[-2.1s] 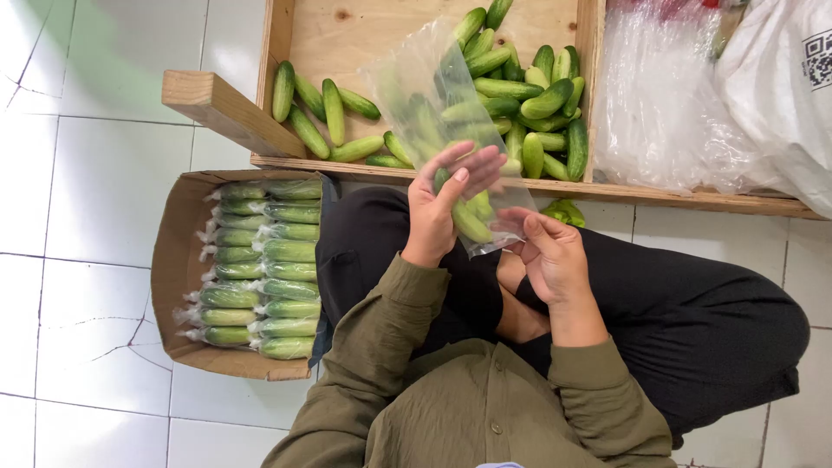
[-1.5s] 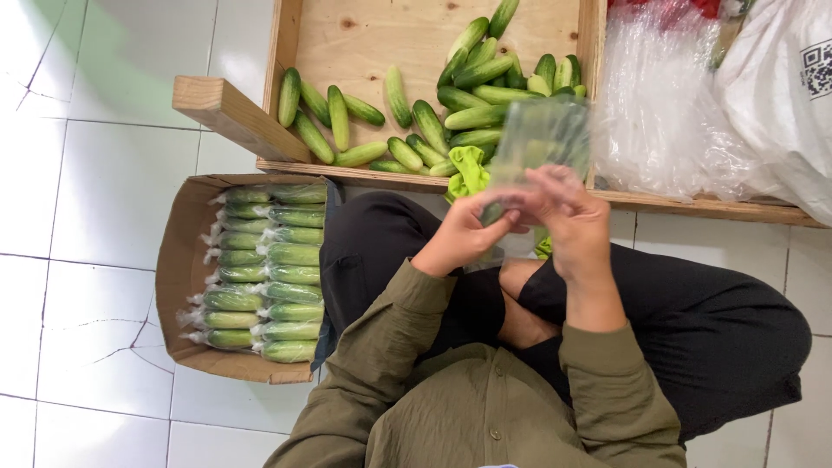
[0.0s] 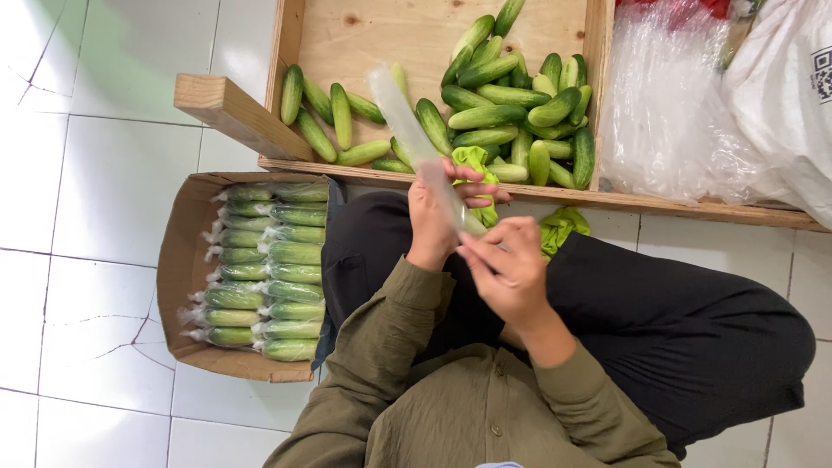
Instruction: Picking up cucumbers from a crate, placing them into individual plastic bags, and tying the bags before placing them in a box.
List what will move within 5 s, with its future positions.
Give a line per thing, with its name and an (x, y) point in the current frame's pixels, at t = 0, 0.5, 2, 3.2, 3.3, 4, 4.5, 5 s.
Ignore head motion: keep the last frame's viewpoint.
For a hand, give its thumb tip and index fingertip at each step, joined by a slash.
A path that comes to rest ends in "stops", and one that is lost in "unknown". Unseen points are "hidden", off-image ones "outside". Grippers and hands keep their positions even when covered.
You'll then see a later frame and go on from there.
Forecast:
cucumber in clear plastic bag: (462, 216) (461, 212) (494, 205) (469, 221) (467, 223) (471, 242) (499, 230) (465, 252)
left hand: (426, 166)/(453, 171) (413, 167)/(459, 167) (491, 183)/(494, 156) (434, 166)/(458, 166) (428, 165)/(455, 163) (414, 162)/(431, 152) (381, 154)/(424, 126) (441, 167)/(465, 183)
right hand: (460, 242)/(461, 238) (459, 245)/(463, 231) (504, 225)/(514, 225) (484, 239)/(486, 229) (484, 243)/(486, 233) (496, 263)/(495, 252) (522, 255)/(525, 241) (484, 261)/(475, 252)

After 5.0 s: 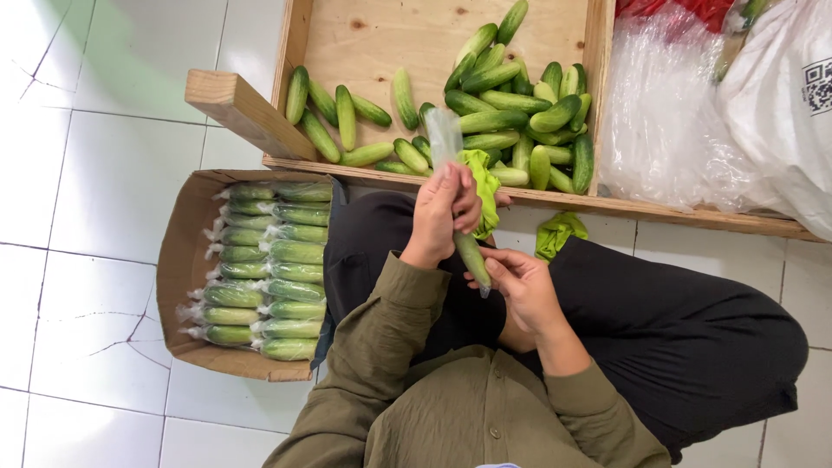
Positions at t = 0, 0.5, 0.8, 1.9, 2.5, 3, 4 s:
cucumber in clear plastic bag: (468, 251) (470, 283) (473, 285) (530, 261) (520, 262) (511, 264) (580, 289)
left hand: (447, 167)/(470, 183) (535, 241)/(527, 262) (541, 257)/(530, 271) (572, 269)/(576, 256) (624, 236)/(621, 225) (536, 232)/(527, 219) (591, 259)/(569, 262)
right hand: (486, 260)/(477, 252) (529, 236)/(532, 219) (573, 242)/(567, 235) (638, 252)/(658, 247) (456, 234)/(459, 228) (565, 214)/(600, 187) (549, 236)/(542, 244)

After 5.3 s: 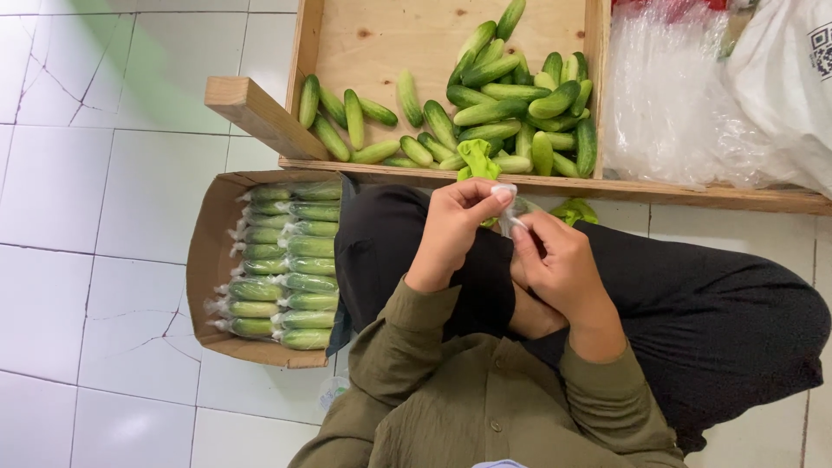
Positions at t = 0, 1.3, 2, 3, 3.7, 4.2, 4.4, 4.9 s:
cucumber in clear plastic bag: (517, 216) (518, 234) (527, 247) (501, 270) (490, 280) (506, 245) (509, 242) (516, 233)
left hand: (510, 193)/(505, 202) (524, 208)/(520, 206) (541, 240)/(530, 232) (514, 213)/(515, 208) (509, 219)/(513, 209) (516, 218)/(514, 242) (518, 217)/(514, 242) (531, 222)/(534, 206)
right hand: (517, 226)/(515, 237) (522, 216)/(525, 217) (556, 208)/(550, 204) (529, 213)/(532, 223) (513, 228)/(518, 228) (520, 224)/(525, 228) (521, 225)/(526, 228) (531, 221)/(531, 215)

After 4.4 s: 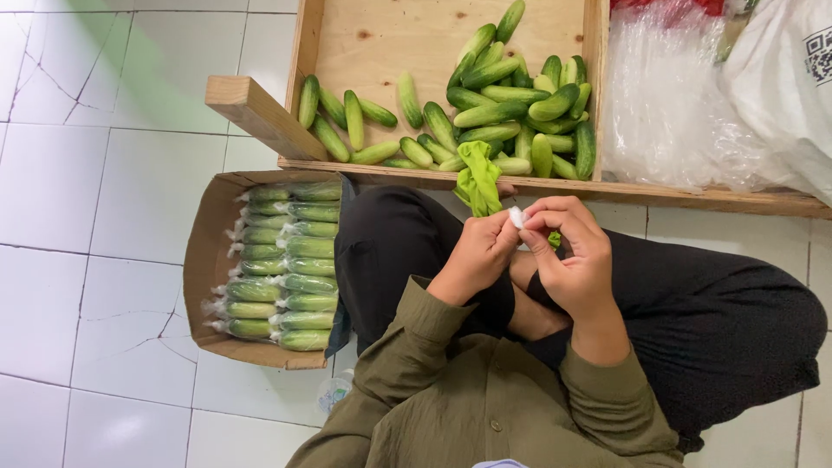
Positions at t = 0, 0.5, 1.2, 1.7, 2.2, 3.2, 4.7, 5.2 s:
cucumber in clear plastic bag: (510, 242) (516, 233) (519, 242) (509, 247) (499, 266) (256, 282) (270, 280) (270, 280)
lime green cloth: (478, 177) (478, 177) (478, 177) (478, 177) (478, 177) (478, 177) (478, 177) (512, 193)
left hand: (518, 217)/(513, 242) (531, 222)/(534, 206) (533, 233)/(533, 232) (531, 239)/(528, 225) (525, 229)/(535, 236) (264, 309)/(247, 306) (311, 238)/(300, 230) (487, 130)/(489, 123)
right hand: (522, 224)/(527, 228) (531, 221)/(532, 215) (545, 216)/(542, 226) (525, 230)/(531, 225) (555, 190)/(556, 192) (278, 299)/(269, 267) (399, 178)/(392, 169) (524, 204)/(524, 191)

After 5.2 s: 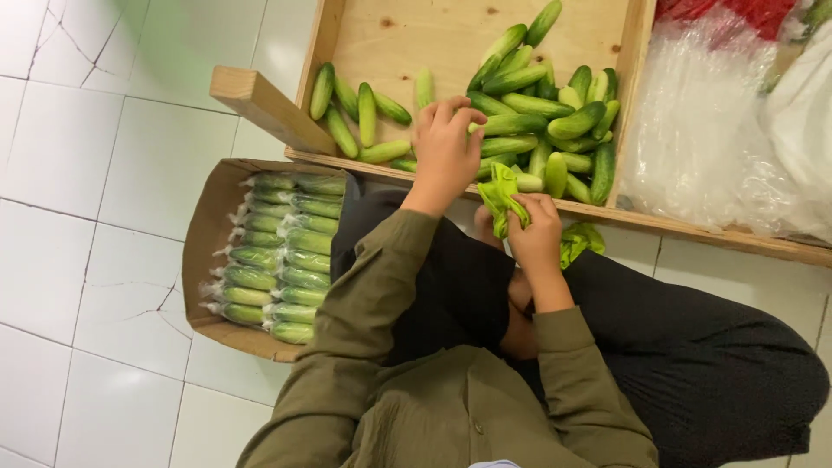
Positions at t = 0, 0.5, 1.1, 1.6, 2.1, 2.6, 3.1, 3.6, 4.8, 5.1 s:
lime green cloth: (502, 199) (554, 216) (561, 203) (503, 211) (527, 155) (481, 200) (516, 147) (511, 190) (474, 187) (505, 201)
pale-tipped green cucumber: (510, 125) (506, 130) (514, 129) (512, 185) (514, 212) (481, 168) (506, 200) (493, 167) (474, 169) (485, 175)
left hand: (477, 132)/(479, 125) (489, 140)/(475, 125) (524, 120)/(506, 106) (501, 154)/(509, 174) (522, 161)/(532, 173) (453, 138)/(486, 136) (502, 155)/(519, 147) (494, 139)/(497, 130) (456, 142)/(477, 128) (491, 135)/(491, 122)
right hand: (512, 212)/(513, 198) (560, 212)/(570, 215) (573, 201)/(580, 204) (478, 228)/(506, 191) (534, 146)/(551, 121) (475, 208)/(505, 166) (517, 151)/(532, 143) (506, 191)/(518, 179) (465, 197)/(482, 168) (497, 204)/(504, 192)

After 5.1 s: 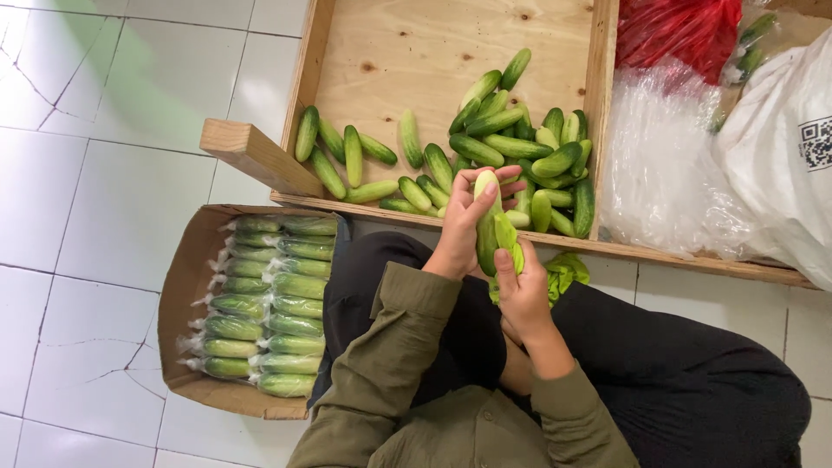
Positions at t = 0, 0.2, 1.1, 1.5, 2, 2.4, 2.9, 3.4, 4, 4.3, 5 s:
lime green cloth: (507, 244) (503, 235) (478, 204) (511, 231) (521, 201) (564, 193) (499, 201) (490, 252) (526, 207) (541, 197) (498, 242)
pale-tipped green cucumber: (487, 221) (491, 215) (471, 214) (484, 216) (497, 238) (522, 242) (491, 229) (471, 205) (509, 243) (519, 242) (474, 201)
left hand: (493, 184)/(490, 171) (498, 185)/(496, 171) (447, 178)/(472, 176) (476, 178)/(478, 165) (495, 186)/(517, 182) (531, 217)/(541, 193) (468, 189)/(495, 167) (448, 181)/(466, 162) (507, 207)/(529, 188) (510, 201)/(524, 187) (459, 175)/(470, 166)
right hand: (501, 249)/(504, 235) (494, 247)/(514, 219) (480, 213)/(484, 196) (508, 229)/(508, 235) (506, 200)/(527, 178) (563, 187)/(564, 202) (491, 203)/(503, 192) (479, 253)/(493, 239) (511, 202)/(526, 196) (535, 189)/(528, 200) (489, 243)/(499, 228)

